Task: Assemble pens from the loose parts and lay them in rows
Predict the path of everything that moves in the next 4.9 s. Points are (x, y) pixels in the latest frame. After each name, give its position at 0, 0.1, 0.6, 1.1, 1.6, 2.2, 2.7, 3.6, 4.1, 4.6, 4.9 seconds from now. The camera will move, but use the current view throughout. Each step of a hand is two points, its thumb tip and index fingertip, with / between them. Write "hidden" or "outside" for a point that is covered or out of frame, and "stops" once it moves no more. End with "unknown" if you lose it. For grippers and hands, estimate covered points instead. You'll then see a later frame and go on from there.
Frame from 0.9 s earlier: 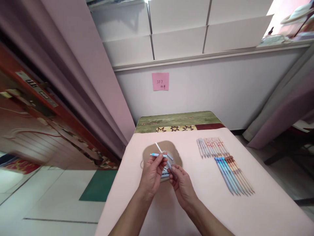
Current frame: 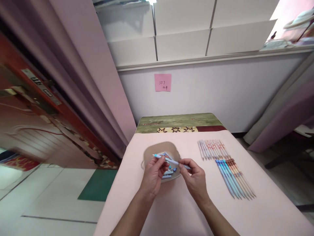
light blue pen: (176, 163) (175, 162) (174, 163) (171, 162) (171, 164) (172, 165) (170, 166) (181, 165) (174, 167) (175, 169) (181, 172)
bright blue upper pen barrel: (159, 157) (159, 156) (159, 158) (161, 156) (160, 157) (164, 157) (165, 158) (177, 157) (169, 160) (170, 162) (176, 165)
left hand: (165, 156)/(166, 156) (165, 157)/(165, 157) (166, 158)/(165, 158) (168, 160)/(166, 157) (167, 160)/(165, 157) (170, 161)/(170, 161) (171, 162)/(171, 165) unknown
right hand: (180, 165)/(180, 163) (180, 165)/(180, 162) (178, 167)/(179, 164) (179, 164)/(178, 174) (177, 168)/(178, 170) (174, 172)/(176, 175) (172, 173)/(171, 176) (182, 168)/(182, 171) (178, 174)/(178, 175) (177, 177)/(177, 177) (184, 178)/(184, 180)

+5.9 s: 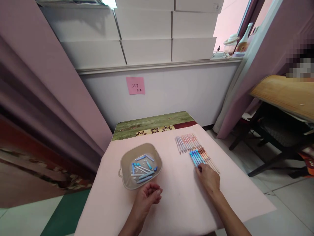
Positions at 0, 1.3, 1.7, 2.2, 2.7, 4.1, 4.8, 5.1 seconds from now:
white ink refill: hidden hidden hidden hidden (147, 157) (145, 152) (141, 161) (128, 161)
left hand: (161, 189)/(159, 189) (122, 179)/(120, 176) (115, 175)/(115, 173) (135, 174)/(138, 175) (143, 174)/(145, 173) (139, 169)/(142, 167) (139, 171)/(141, 168) (134, 168)/(134, 165)
right hand: (198, 168)/(199, 169) (149, 175)/(148, 174) (142, 170)/(145, 164) (146, 165)/(147, 162) (147, 158)/(149, 161) (145, 150)/(147, 149) (141, 159)/(142, 158) (143, 162)/(144, 161)

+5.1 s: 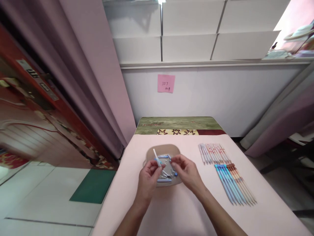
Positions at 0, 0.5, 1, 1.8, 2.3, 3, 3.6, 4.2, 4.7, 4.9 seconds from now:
pale blue lower pen barrel: (160, 165) (163, 168) (163, 173) (163, 171) (163, 172) (162, 172) (164, 168) (169, 183) (166, 170) (166, 168)
white ink refill: (157, 158) (159, 161) (159, 164) (160, 163) (161, 164) (160, 164) (162, 159) (170, 166) (166, 161) (166, 162)
left hand: (163, 167)/(162, 163) (155, 157)/(156, 156) (158, 156)/(157, 158) (160, 155)/(158, 156) (161, 156)/(159, 155) (161, 155)/(158, 156) (166, 165)/(166, 163) (171, 173)/(173, 171) (165, 165)/(168, 162) (165, 163)/(166, 160)
right hand: (172, 163)/(172, 162) (166, 174)/(164, 172) (164, 175)/(162, 174) (164, 172)/(161, 172) (163, 172)/(163, 174) (162, 173)/(163, 173) (164, 173)/(163, 172) (168, 157)/(170, 159) (166, 157)/(165, 157) (164, 159)/(163, 158)

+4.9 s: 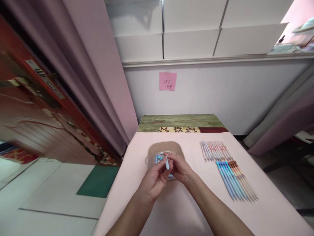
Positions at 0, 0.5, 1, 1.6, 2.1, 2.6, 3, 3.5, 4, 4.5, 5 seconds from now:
pale blue lower pen barrel: (167, 164) (168, 166) (170, 177) (167, 172) (164, 163) (179, 154) (179, 155) (175, 160) (178, 157) (176, 158) (193, 155)
white ink refill: (167, 158) (168, 159) (169, 161) (164, 161) (156, 156) (150, 155) (159, 159) (166, 164) (160, 166) (158, 167) (158, 158)
left hand: (166, 159)/(167, 156) (167, 160)/(168, 157) (172, 167)/(172, 165) (170, 166)/(167, 163) (158, 155)/(158, 155) (150, 151)/(147, 149) (162, 156)/(161, 156) (175, 164)/(176, 159) (171, 166)/(170, 164) (172, 165)/(171, 163) (160, 151)/(160, 153)
right hand: (165, 155)/(164, 155) (166, 156)/(165, 154) (168, 151)/(168, 150) (167, 150)/(166, 148) (164, 166)/(162, 164) (179, 153)/(179, 156) (180, 154)/(178, 155) (176, 158)/(174, 155) (180, 156)/(183, 152) (177, 158)/(175, 156) (194, 149)/(191, 153)

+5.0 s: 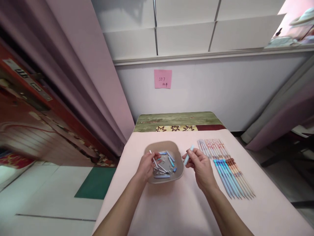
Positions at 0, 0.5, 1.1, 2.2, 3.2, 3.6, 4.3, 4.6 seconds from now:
pale blue lower pen barrel: (188, 156) (189, 157) (187, 161) (183, 166) (172, 170) (170, 177) (168, 174) (163, 183)
white ink refill: hidden hidden hidden (164, 164) (167, 162) (165, 165) (164, 163) (160, 170)
left hand: (156, 152)/(156, 154) (161, 158)/(160, 157) (165, 166)/(167, 170) (154, 165)/(160, 165) (161, 159)/(162, 157) (165, 158)/(164, 161) (166, 154)/(164, 159) (161, 161)/(161, 165)
right hand: (190, 150)/(187, 154) (189, 152)/(186, 154) (187, 156)/(182, 155) (178, 166)/(177, 165) (172, 171)/(171, 171) (169, 172)/(168, 175) (166, 166)/(165, 169) (162, 173)/(161, 177)

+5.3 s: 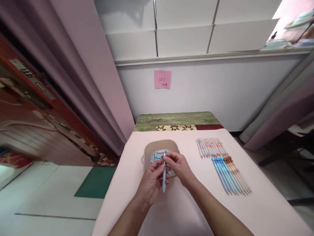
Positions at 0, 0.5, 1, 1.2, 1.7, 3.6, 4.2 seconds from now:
pale blue lower pen barrel: (164, 179) (166, 172) (166, 166) (166, 166) (167, 169) hidden hidden
white ink refill: (164, 163) (165, 160) (165, 159) (166, 158) (166, 156) (187, 155) (182, 147)
left hand: (166, 164)/(166, 162) (167, 159)/(169, 158) (165, 156)/(166, 154) (165, 156)/(165, 154) (168, 155)/(170, 156) unknown
right hand: (165, 156)/(164, 159) (163, 154)/(163, 156) (164, 152)/(163, 157) (164, 154)/(164, 158) (165, 149)/(163, 155) (192, 143)/(189, 145) (193, 138)/(190, 140)

